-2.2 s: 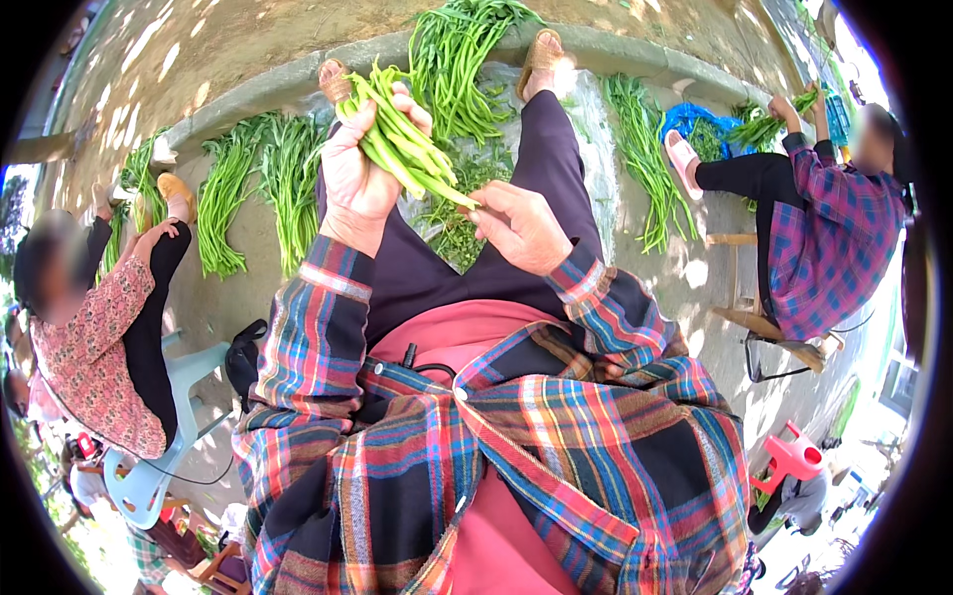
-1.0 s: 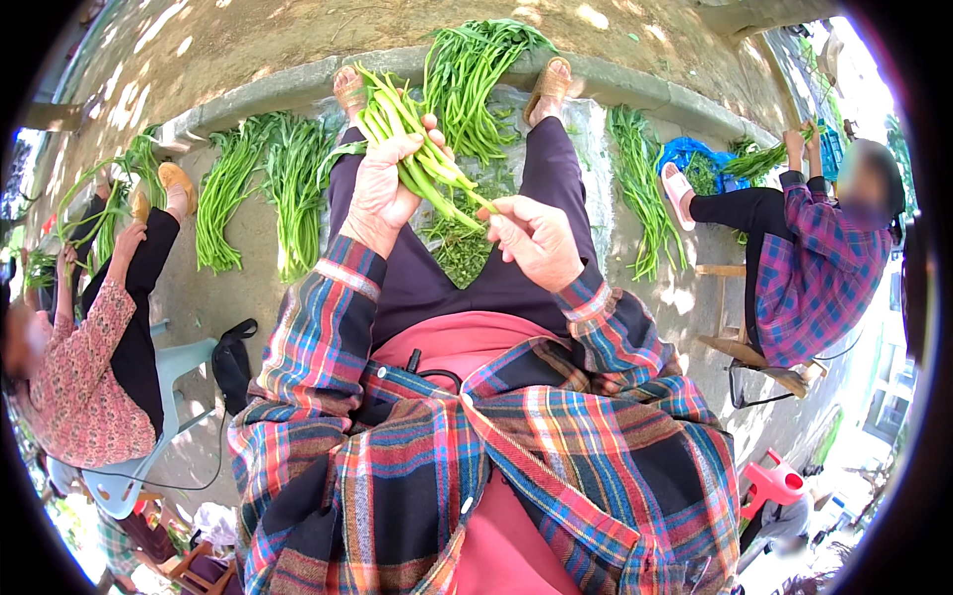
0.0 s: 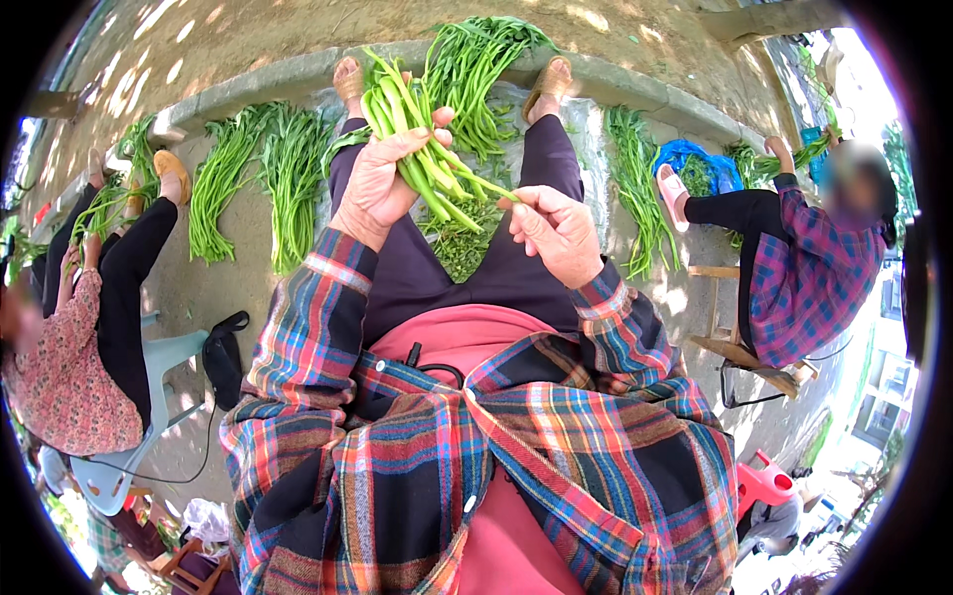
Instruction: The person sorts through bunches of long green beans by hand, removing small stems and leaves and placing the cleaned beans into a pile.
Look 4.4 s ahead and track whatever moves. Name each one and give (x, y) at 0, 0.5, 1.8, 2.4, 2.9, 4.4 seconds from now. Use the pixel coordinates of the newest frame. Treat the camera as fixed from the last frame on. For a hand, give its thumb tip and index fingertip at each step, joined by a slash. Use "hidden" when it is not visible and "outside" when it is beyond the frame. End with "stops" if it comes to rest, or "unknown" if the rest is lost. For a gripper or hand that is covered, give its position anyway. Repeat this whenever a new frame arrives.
bunch of long green leafy stems: (405, 134) (402, 137) (436, 159) (444, 159) (444, 163) (487, 126)
left hand: (426, 141)/(414, 85) (407, 123)/(406, 82) (448, 173)/(451, 106) (472, 175)/(468, 130) (471, 177)/(468, 161) (506, 122)/(496, 124)
right hand: (518, 207)/(502, 205) (510, 210)/(497, 206) (468, 184)/(467, 172) (465, 203)/(466, 192) (452, 205)/(451, 179) (474, 150)/(472, 134)

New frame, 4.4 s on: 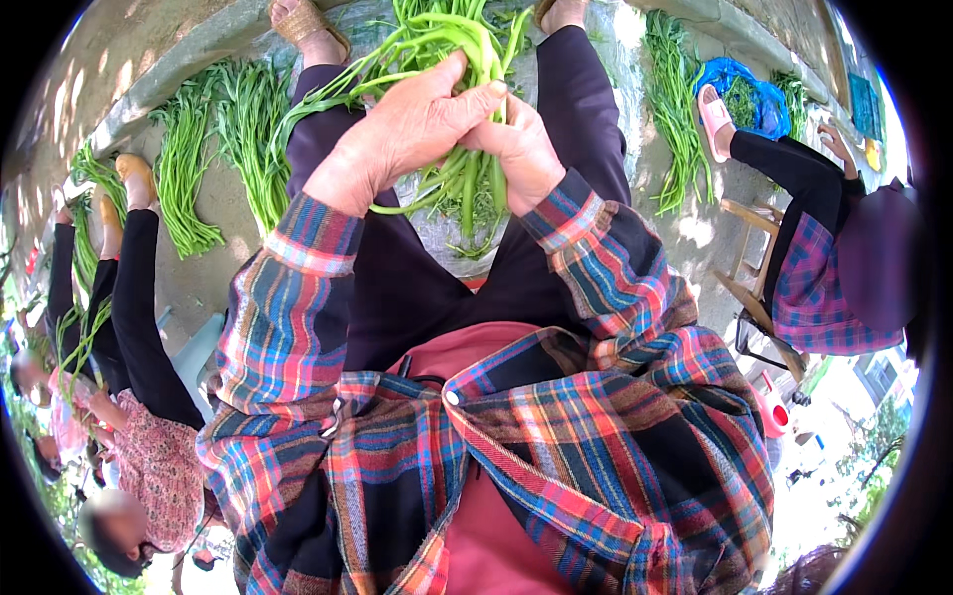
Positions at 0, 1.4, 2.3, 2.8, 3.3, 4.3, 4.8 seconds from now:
bunch of long green leafy stems: (474, 89) (613, 151) (606, 140) (597, 138) (598, 134) (590, 136) (572, 150)
left hand: (502, 89)/(486, 76) (413, 257)/(423, 243) (371, 225)/(372, 218) (449, 223)/(448, 173) (430, 214)/(432, 202) (437, 231)/(424, 175) (446, 239)/(453, 226)
right hand: (458, 132)/(452, 102) (624, 149)/(608, 118) (629, 140)/(616, 138) (614, 143)/(606, 120) (611, 140)/(600, 126) (605, 135)/(597, 120) (595, 144)/(581, 140)

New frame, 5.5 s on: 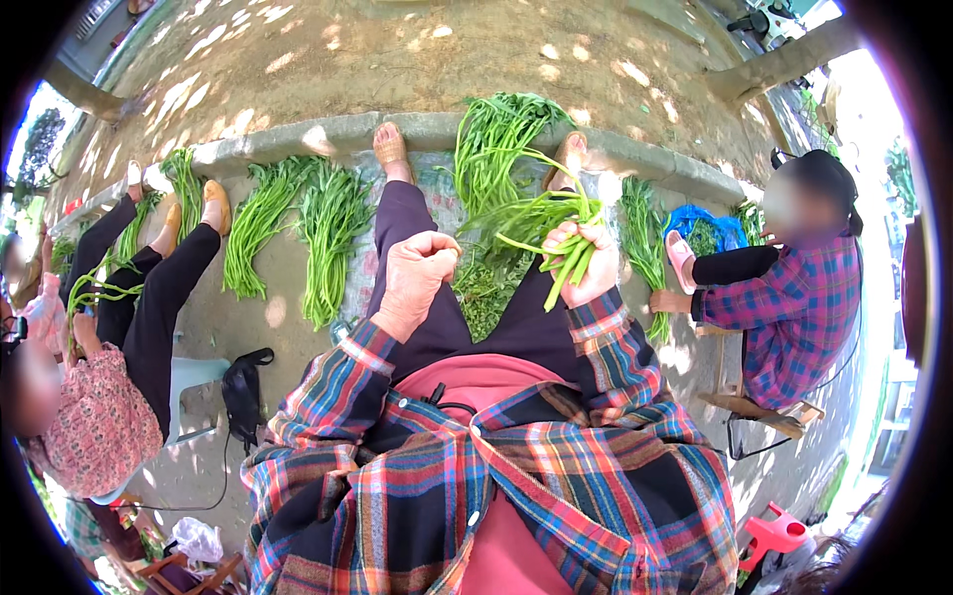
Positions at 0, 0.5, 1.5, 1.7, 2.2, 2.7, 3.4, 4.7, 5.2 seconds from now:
bunch of long green leafy stems: (572, 232) (577, 227) (568, 238) (573, 237) (576, 235) (573, 236) (573, 228) (512, 231) (505, 231)
left hand: (462, 257)/(464, 253) (483, 269)/(485, 228) (492, 275)/(493, 274) (484, 268)/(484, 267) (498, 264)/(502, 234) (489, 262)/(492, 260) (478, 245)/(482, 220) (512, 197)/(544, 206) (501, 199)/(549, 193)
right hand: (584, 228)/(578, 226) (585, 224)/(580, 217) (576, 231)/(570, 229) (584, 232)/(577, 229) (581, 231)/(576, 230) (572, 232)/(569, 228) (564, 229)/(562, 218) (504, 284)/(489, 260) (491, 292)/(475, 263)

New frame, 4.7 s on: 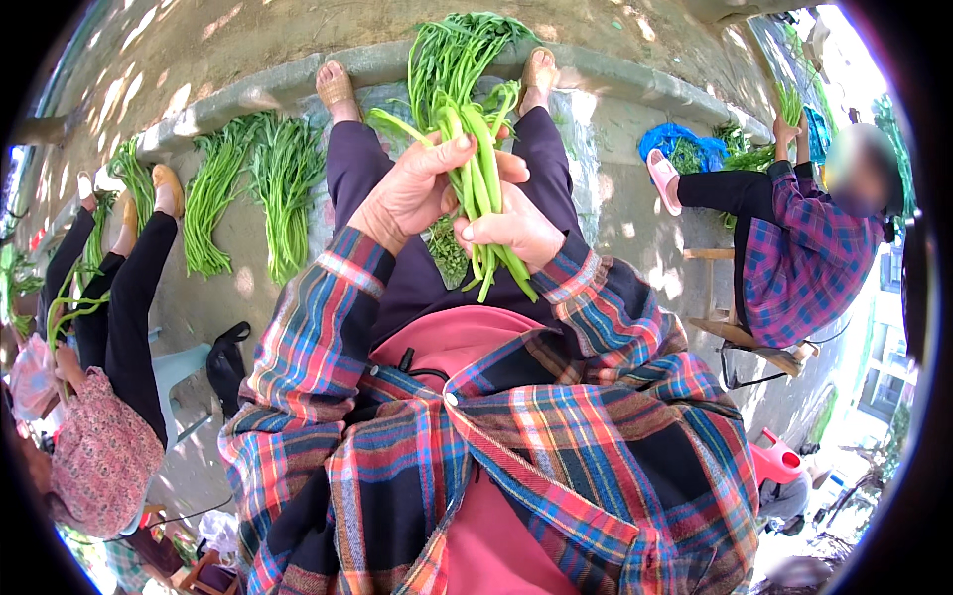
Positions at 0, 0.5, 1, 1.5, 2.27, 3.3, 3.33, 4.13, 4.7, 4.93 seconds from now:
bunch of long green leafy stems: (471, 167) (458, 170) (419, 120) (316, 106) (328, 109) (346, 133) (348, 133) (315, 135) (345, 121) (370, 111)
left hand: (466, 127)/(508, 134) (447, 133)/(511, 119) (400, 63)/(429, 46) (283, 57)/(310, 30) (299, 53)/(306, 47) (320, 86)/(327, 74) (319, 84)/(327, 71) (286, 82)/(296, 57) (341, 81)/(358, 60) (388, 90)/(405, 64)
right hand: (466, 231)/(448, 203) (448, 246)/(429, 211) (471, 223)/(433, 180) (499, 189)/(473, 169) (459, 194)/(457, 191) (505, 162)/(496, 180) (506, 158)/(497, 178) (488, 149)/(484, 171) (449, 231)/(450, 242) (456, 249)/(454, 256)

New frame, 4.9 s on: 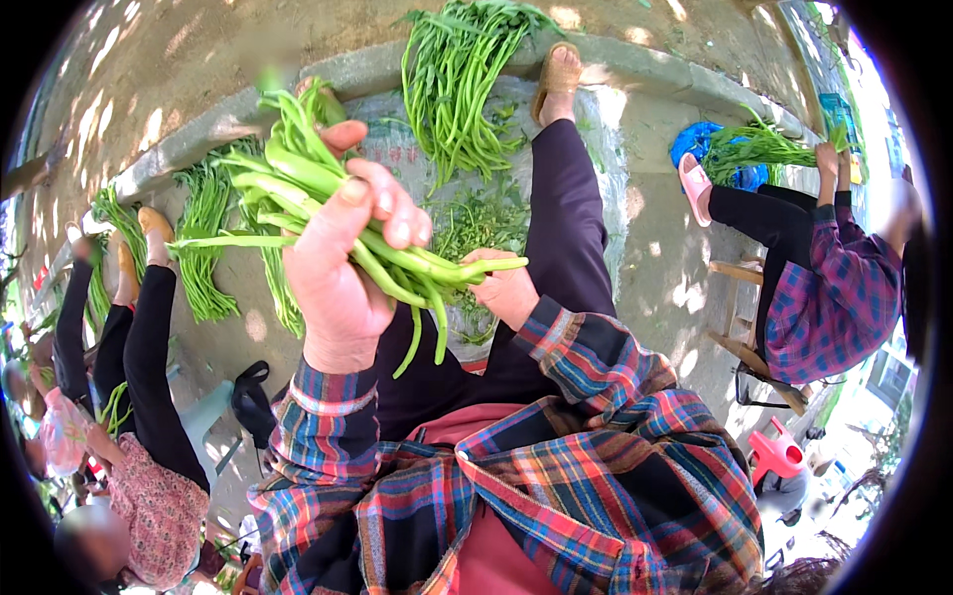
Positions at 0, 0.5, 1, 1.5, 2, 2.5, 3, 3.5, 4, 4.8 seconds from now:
bunch of long green leafy stems: (335, 208) (387, 183) (369, 213) (359, 226) (348, 222) (352, 206) (356, 168) (328, 156) (319, 136) (242, 185)
left hand: (351, 185)/(370, 124) (431, 181)/(444, 133) (364, 189)/(387, 146) (336, 207)/(386, 124) (317, 198)/(363, 131) (342, 187)/(370, 129) (358, 142)/(372, 102) (349, 132)/(347, 86) (375, 115)/(367, 71) (183, 151)/(206, 90)
right hand: (459, 273)/(458, 280) (463, 283)/(450, 273) (507, 249)/(494, 236) (495, 262)/(474, 240) (487, 292)/(477, 278) (480, 302)/(479, 289) (478, 297)/(483, 287) (467, 299)/(475, 291) (470, 300)/(486, 295) (489, 238)/(477, 243)

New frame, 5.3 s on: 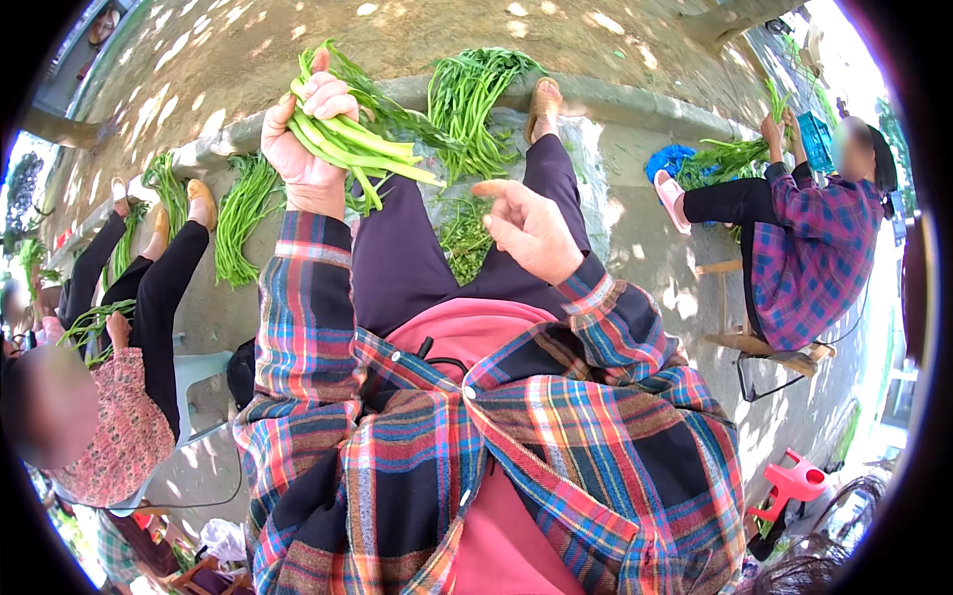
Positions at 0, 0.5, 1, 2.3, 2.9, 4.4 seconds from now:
bunch of long green leafy stems: (331, 131) (361, 131) (374, 124) (404, 124) (427, 132) (372, 120)
left hand: (285, 103)/(326, 52) (328, 102)/(363, 52) (350, 100)/(377, 55) (414, 110)/(403, 72) (460, 131)/(430, 80) (356, 87)/(368, 71)
right hand: (486, 221)/(477, 195) (473, 209)/(472, 199) (498, 197)/(502, 199) (482, 188)/(479, 177) (476, 164)/(482, 152) (498, 221)/(499, 216)

